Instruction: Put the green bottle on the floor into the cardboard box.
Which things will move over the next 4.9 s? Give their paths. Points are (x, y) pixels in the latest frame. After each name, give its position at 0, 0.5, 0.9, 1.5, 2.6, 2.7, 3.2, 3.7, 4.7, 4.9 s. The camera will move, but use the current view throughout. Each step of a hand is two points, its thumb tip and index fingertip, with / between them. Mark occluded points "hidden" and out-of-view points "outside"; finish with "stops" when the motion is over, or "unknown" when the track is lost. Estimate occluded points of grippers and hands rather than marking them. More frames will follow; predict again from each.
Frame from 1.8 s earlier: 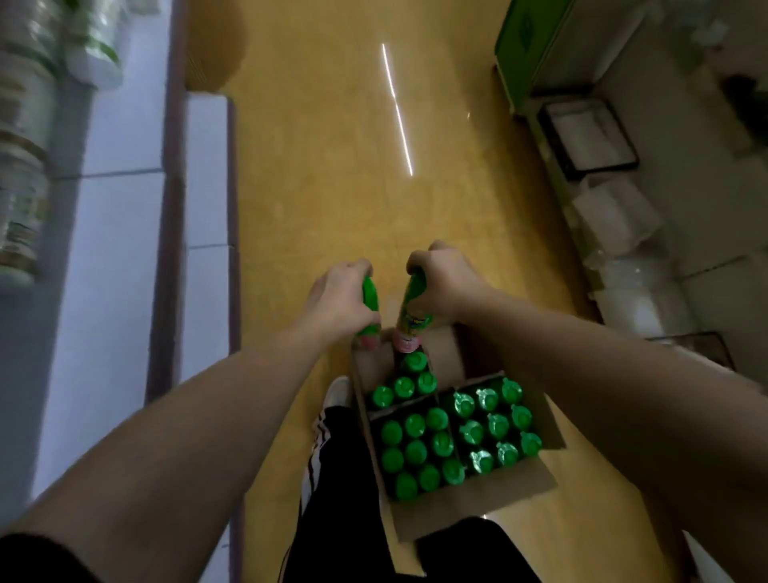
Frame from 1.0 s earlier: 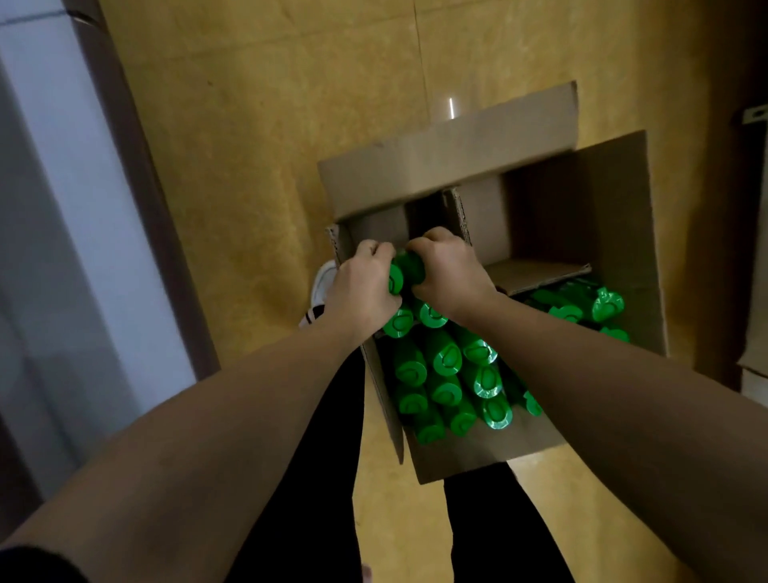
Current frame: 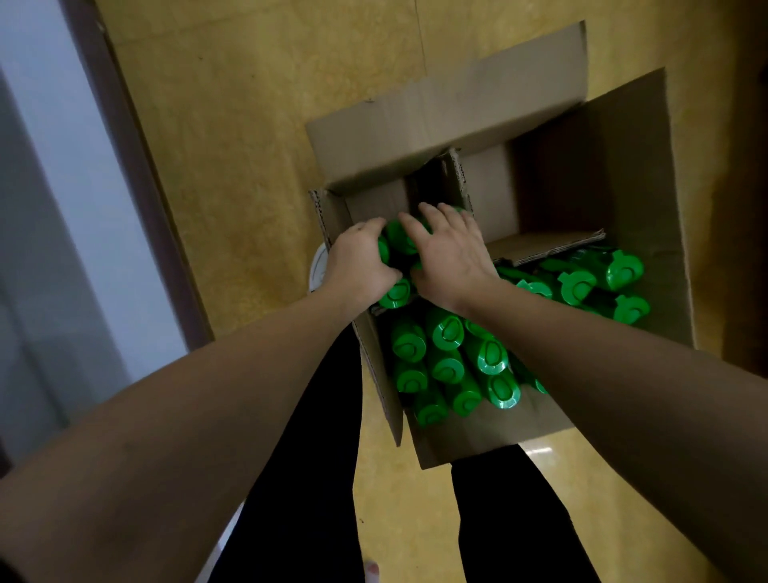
green spray bottle: (382, 249) (380, 288) stops
green spray bottle: (402, 234) (420, 262) stops
left hand: (399, 272)/(384, 229) (507, 340)/(441, 137) unknown
right hand: (414, 271)/(405, 208) (576, 321)/(608, 129) unknown

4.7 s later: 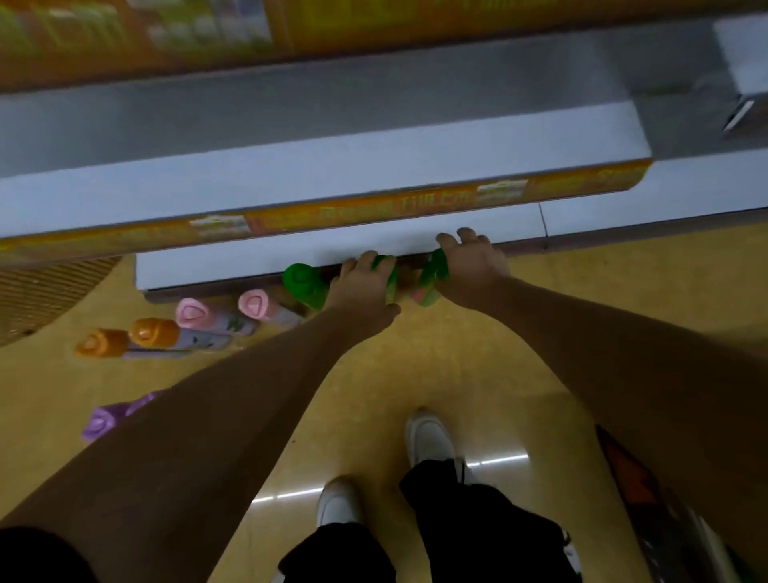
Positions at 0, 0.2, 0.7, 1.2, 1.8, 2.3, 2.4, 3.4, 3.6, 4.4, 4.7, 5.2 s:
green spray bottle: (386, 276) (392, 278) (396, 293) hidden hidden hidden hidden hidden hidden outside outside outside
green spray bottle: (432, 275) (427, 277) (453, 296) hidden hidden hidden hidden hidden hidden outside outside outside
left hand: (398, 307)/(390, 255) (403, 293)/(394, 250) (392, 315)/(400, 268) unknown
right hand: (436, 280)/(443, 237) (427, 281)/(433, 245) (464, 296)/(455, 261) unknown

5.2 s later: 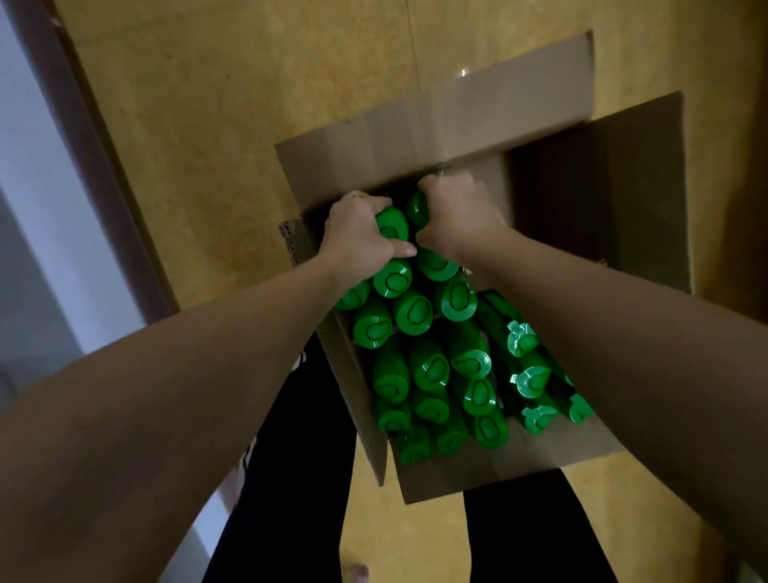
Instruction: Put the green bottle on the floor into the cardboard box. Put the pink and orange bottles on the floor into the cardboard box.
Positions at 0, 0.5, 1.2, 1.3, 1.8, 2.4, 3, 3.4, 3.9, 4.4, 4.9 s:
right hand: (424, 234)/(428, 202) (419, 256)/(423, 182) unknown

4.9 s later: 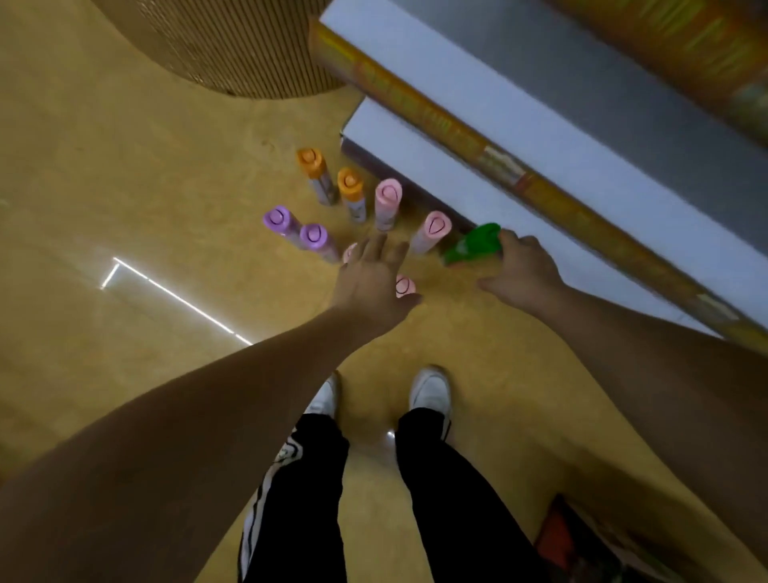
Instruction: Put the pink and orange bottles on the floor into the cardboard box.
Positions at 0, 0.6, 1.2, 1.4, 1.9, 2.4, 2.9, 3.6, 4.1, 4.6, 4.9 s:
green spray bottle: (473, 244) (464, 247) (490, 269) (535, 284) hidden hidden hidden hidden hidden outside outside
pink spray bottle: (404, 287) hidden hidden hidden hidden hidden hidden hidden hidden outside outside
left hand: (418, 295)/(401, 240) (420, 313)/(424, 259) (410, 304)/(425, 289) (446, 301)/(468, 279) unknown
right hand: (469, 283)/(497, 238) (464, 254)/(478, 224) (493, 276)/(513, 240) (542, 290)/(576, 238) unknown

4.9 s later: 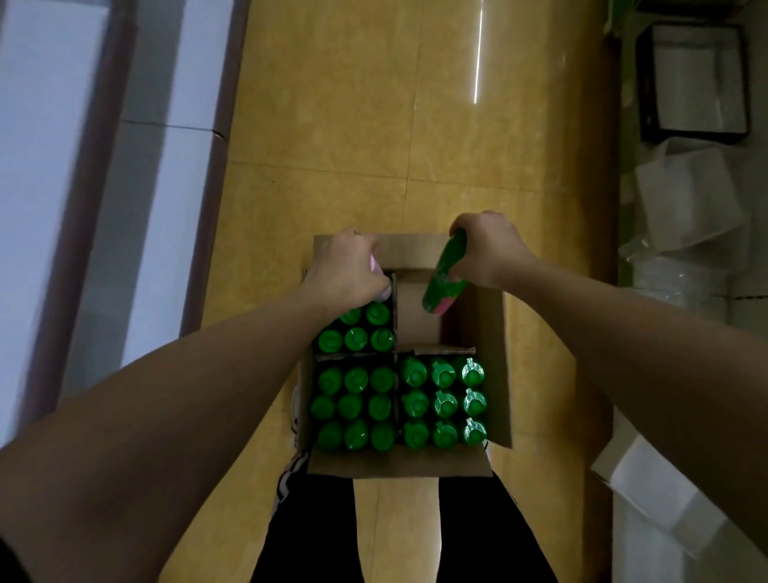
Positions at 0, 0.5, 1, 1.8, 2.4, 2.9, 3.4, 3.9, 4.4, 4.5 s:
green spray bottle: (446, 274) (339, 251) (313, 273) (326, 289) (328, 285) stops
pink spray bottle: (379, 276) (260, 278) (218, 302) (242, 338) (315, 258) (420, 302) (408, 339) stops
left hand: (379, 280)/(370, 265) (262, 275)/(255, 255) (223, 304)/(217, 293) (250, 342)/(244, 327) (298, 264)/(281, 232) (371, 311)/(358, 298) (364, 331)/(352, 321) (362, 331)/(348, 306) (282, 266)/(231, 161) (146, 290)/(2, 93)
right hand: (453, 278)/(456, 237) (336, 259)/(340, 214) (311, 277)/(305, 250) (320, 304)/(322, 291) (297, 280)/(317, 248) (406, 315)/(421, 293) (398, 351)/(410, 336) (398, 331)/(415, 301) (303, 303)/(348, 188) (229, 321)/(283, 108)

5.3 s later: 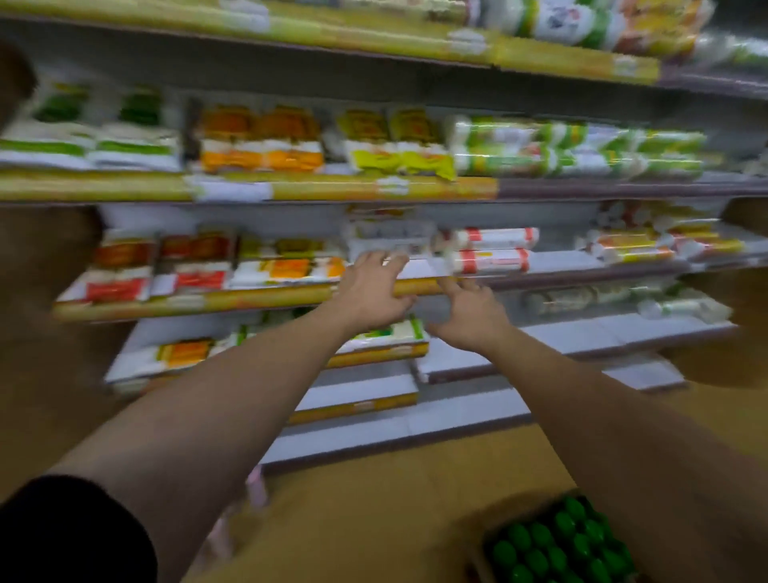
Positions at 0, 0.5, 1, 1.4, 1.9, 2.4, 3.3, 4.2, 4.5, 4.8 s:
pink spray bottle: (221, 539) (221, 539) (221, 539) hidden hidden hidden (218, 425) (687, 300) outside outside
pink spray bottle: (256, 487) (256, 487) (256, 487) (256, 487) (256, 487) (250, 494) (297, 423) outside outside outside
left hand: (415, 294)/(402, 255) (166, 388)/(156, 352) (148, 415)/(131, 398) (176, 458)/(166, 439) (228, 525)/(223, 502) (201, 536)/(210, 527) (218, 395)/(229, 376) outside outside outside
right hand: (425, 325)/(440, 282) (185, 421)/(212, 367) (192, 433)/(208, 399) (211, 462)/(225, 435) (237, 497)/(238, 471) (238, 490)/(239, 478) (281, 407)/(286, 381) outside outside outside

